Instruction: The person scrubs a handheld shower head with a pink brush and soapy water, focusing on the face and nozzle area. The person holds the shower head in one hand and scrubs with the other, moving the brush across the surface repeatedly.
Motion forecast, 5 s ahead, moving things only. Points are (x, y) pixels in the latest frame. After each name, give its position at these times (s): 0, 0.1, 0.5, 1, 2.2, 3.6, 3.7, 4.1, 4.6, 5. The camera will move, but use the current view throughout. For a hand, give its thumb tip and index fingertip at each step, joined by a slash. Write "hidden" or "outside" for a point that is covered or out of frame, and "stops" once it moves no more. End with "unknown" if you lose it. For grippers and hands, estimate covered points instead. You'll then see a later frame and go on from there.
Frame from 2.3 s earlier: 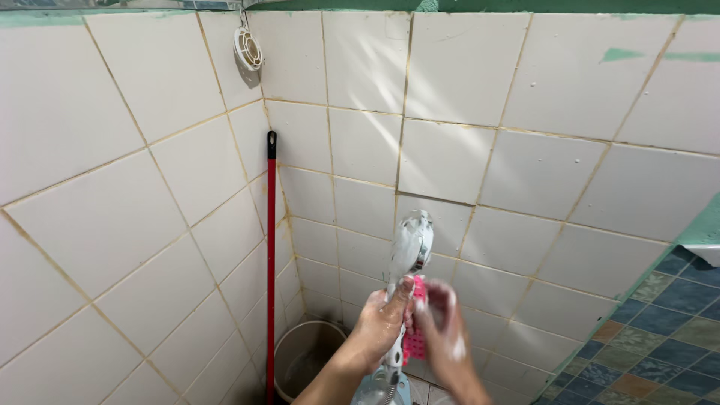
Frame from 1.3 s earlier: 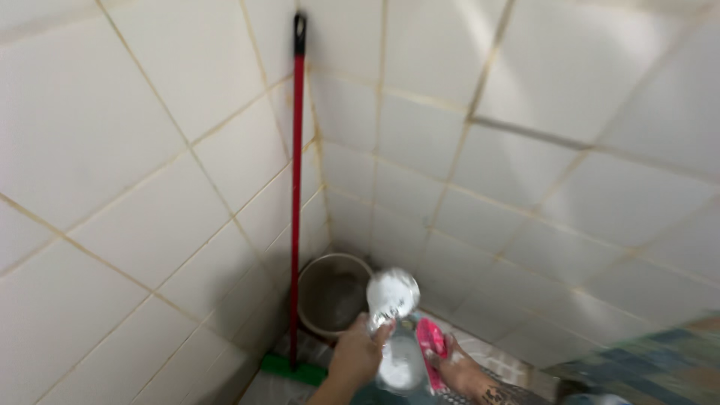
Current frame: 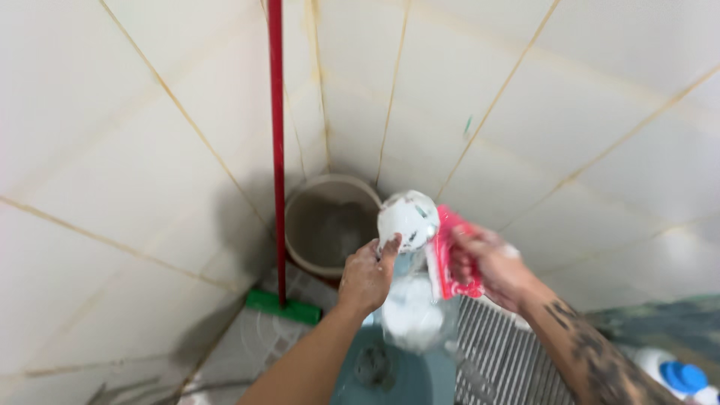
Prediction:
chrome handheld shower head: (402, 231) (397, 201) (441, 216) (577, 134) (711, 211) outside outside hidden hidden outside
pink scrub brush: (452, 253) (469, 217) (563, 178) hidden hidden hidden hidden hidden hidden hidden
left hand: (397, 237)/(388, 249) (391, 211)/(394, 248) (433, 177)/(456, 269) (548, 175)/(571, 320) (671, 223)/(658, 297) (552, 278)/(594, 345) (559, 280)/(594, 335) outside/(708, 381) (716, 339)/outside (634, 344)/(624, 382)
right hand: (454, 229)/(452, 245) (498, 193)/(487, 216) (592, 177)/(574, 159) unknown

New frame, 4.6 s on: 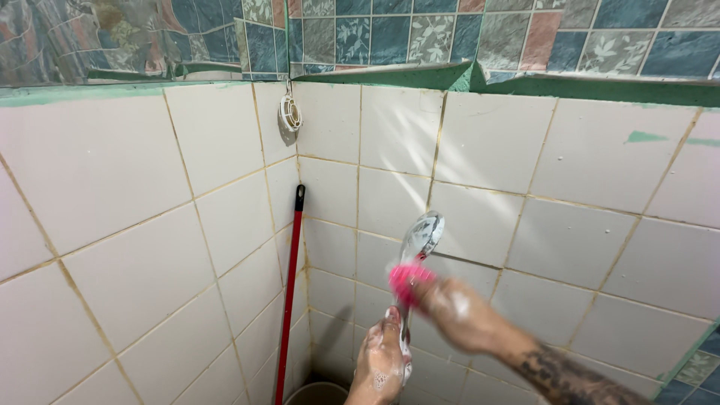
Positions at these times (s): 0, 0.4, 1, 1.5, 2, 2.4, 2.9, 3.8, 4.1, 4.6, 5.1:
chrome handheld shower head: (414, 254) (416, 278) (422, 338) (423, 316) (453, 303) (452, 299) (458, 306) (464, 323) (455, 324) (444, 331) (446, 333)
pink scrub brush: (412, 285) (453, 236) (451, 271) (451, 254) (440, 296) (443, 285) (443, 309) (508, 280) (444, 322) (478, 316) (469, 284)
left hand: (389, 308)/(407, 338) (394, 323)/(410, 348) (413, 339)/(424, 375) (417, 332)/(426, 366) (432, 347)/(433, 370) (431, 367)/(427, 353) (430, 361)/(426, 347) (444, 358)/(440, 391) (446, 355)/(434, 376) (425, 361)/(416, 381) (419, 372)/(412, 390)
right hand: (423, 287)/(423, 314) (455, 220)/(464, 230) (437, 323)/(431, 309) (436, 295)/(447, 286) (472, 269)/(445, 274) (486, 252)/(464, 256) (483, 272)/(461, 274) (514, 261)/(493, 270) (485, 288)/(459, 297) (502, 276)/(466, 285) (463, 258)/(468, 285)

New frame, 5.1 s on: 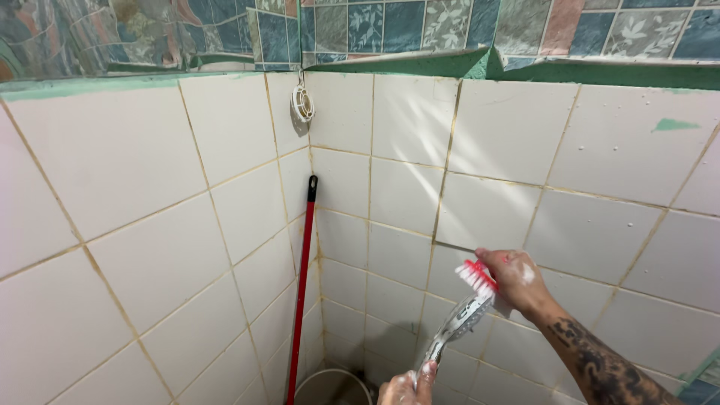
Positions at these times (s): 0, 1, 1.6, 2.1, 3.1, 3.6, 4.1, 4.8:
chrome handheld shower head: (454, 326) (415, 363) (420, 282) (418, 290) (410, 288) (417, 292) (432, 304) (450, 321)
pink scrub brush: (478, 278) (407, 303) (428, 308) (439, 305) (438, 290) (426, 338) (455, 333) (457, 356)
left hand: (426, 364)/(419, 382) (410, 349)/(429, 383) (397, 337)/(420, 382) (399, 332)/(421, 378) (393, 328)/(424, 353) (402, 334)/(428, 360) (405, 340)/(431, 354) (416, 346)/(438, 356)
right hand: (472, 250)/(477, 278) (418, 304)/(439, 290) (409, 325)/(429, 318) (421, 304)/(442, 302) (434, 286)/(439, 295) (438, 324)/(445, 333) (448, 345)/(463, 347) (451, 394)/(460, 379)

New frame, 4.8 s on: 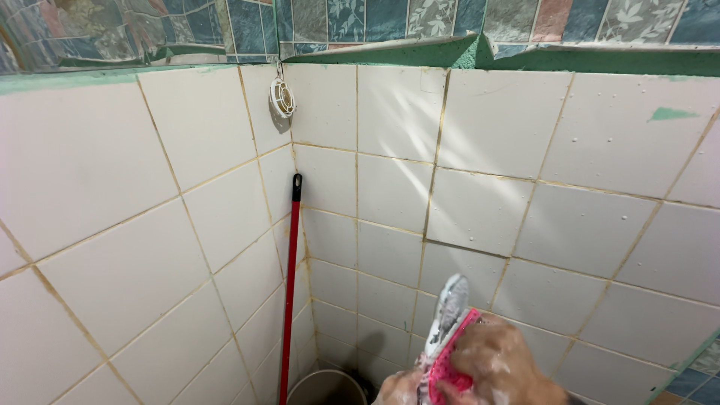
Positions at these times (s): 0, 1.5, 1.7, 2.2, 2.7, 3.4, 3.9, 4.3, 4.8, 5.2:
chrome handheld shower head: (443, 317) (432, 309) (434, 312) (439, 319) (412, 292) (408, 256) (413, 253) (419, 330) (421, 315) (425, 264)
pink scrub brush: (450, 358) (421, 387) (445, 338) (465, 318) (441, 321) (412, 285) (421, 285) (407, 258) (420, 244) (441, 245)
left hand: (409, 345)/(432, 354) (411, 354)/(437, 354) (415, 358)/(439, 358) (422, 357)/(450, 372) (393, 301)/(422, 300) (433, 314)/(429, 314) (428, 327)/(434, 337) (437, 269)/(440, 274) (446, 256)/(443, 261) (450, 279)/(446, 282)
right hand: (445, 397)/(454, 381) outside (439, 364)/(449, 359) (456, 339)/(481, 336) (438, 357)/(470, 343) (413, 296)/(435, 295) (417, 292)/(440, 291) (413, 267)/(435, 272) (429, 247)/(447, 255) (441, 241)/(460, 251)

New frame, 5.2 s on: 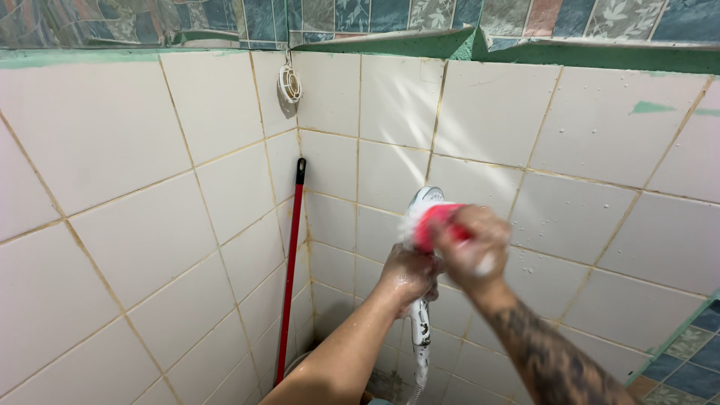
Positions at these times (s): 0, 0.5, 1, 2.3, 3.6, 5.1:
chrome handheld shower head: (419, 247) (429, 222) (428, 227) (432, 278) (440, 280) (428, 272)
pink scrub brush: (433, 227) (439, 246) (437, 254) (471, 255) (478, 243) (445, 279)
left hand: (441, 263)/(437, 265) (451, 273)/(449, 264) (445, 266)/(453, 256) (457, 318)/(431, 298) (463, 326)/(445, 305) (456, 307)/(451, 303)
right hand: (432, 222)/(451, 234) (440, 246)/(454, 264) (431, 261)/(453, 278) (480, 217)/(474, 242) (482, 222)/(491, 245) (446, 272)/(449, 277)

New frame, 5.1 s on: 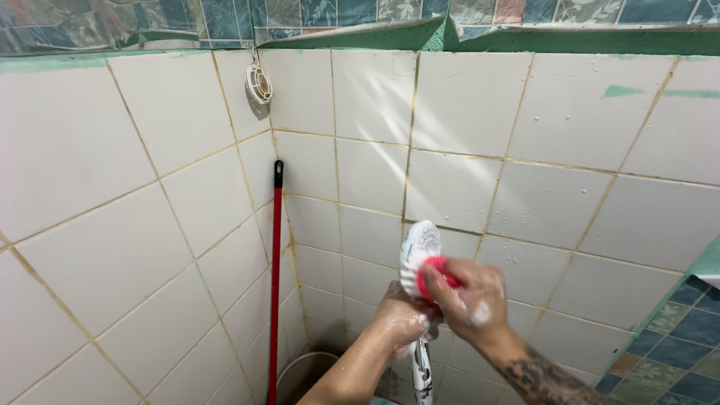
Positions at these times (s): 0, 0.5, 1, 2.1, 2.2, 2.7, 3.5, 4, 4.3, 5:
chrome handheld shower head: (414, 270) (418, 278) (426, 277) (429, 276) (428, 279) (421, 275) stops
pink scrub brush: (430, 278) (430, 248) (444, 224) (464, 224) (442, 220) (448, 222) (424, 258) (421, 239) (449, 249) (455, 226)
left hand: (443, 304)/(438, 300) (456, 313)/(438, 301) (454, 318)/(439, 302) (460, 318)/(445, 307) (460, 316)/(445, 305) (450, 315)/(433, 294) stops
right hand: (430, 271)/(434, 275) (432, 241)/(449, 258) (450, 210)/(462, 233) (465, 203)/(474, 227) (452, 207)/(459, 233) (450, 201)/(457, 227) (432, 245)/(442, 264) (426, 228)/(438, 247) (453, 226)/(461, 247) (459, 204)/(463, 227)

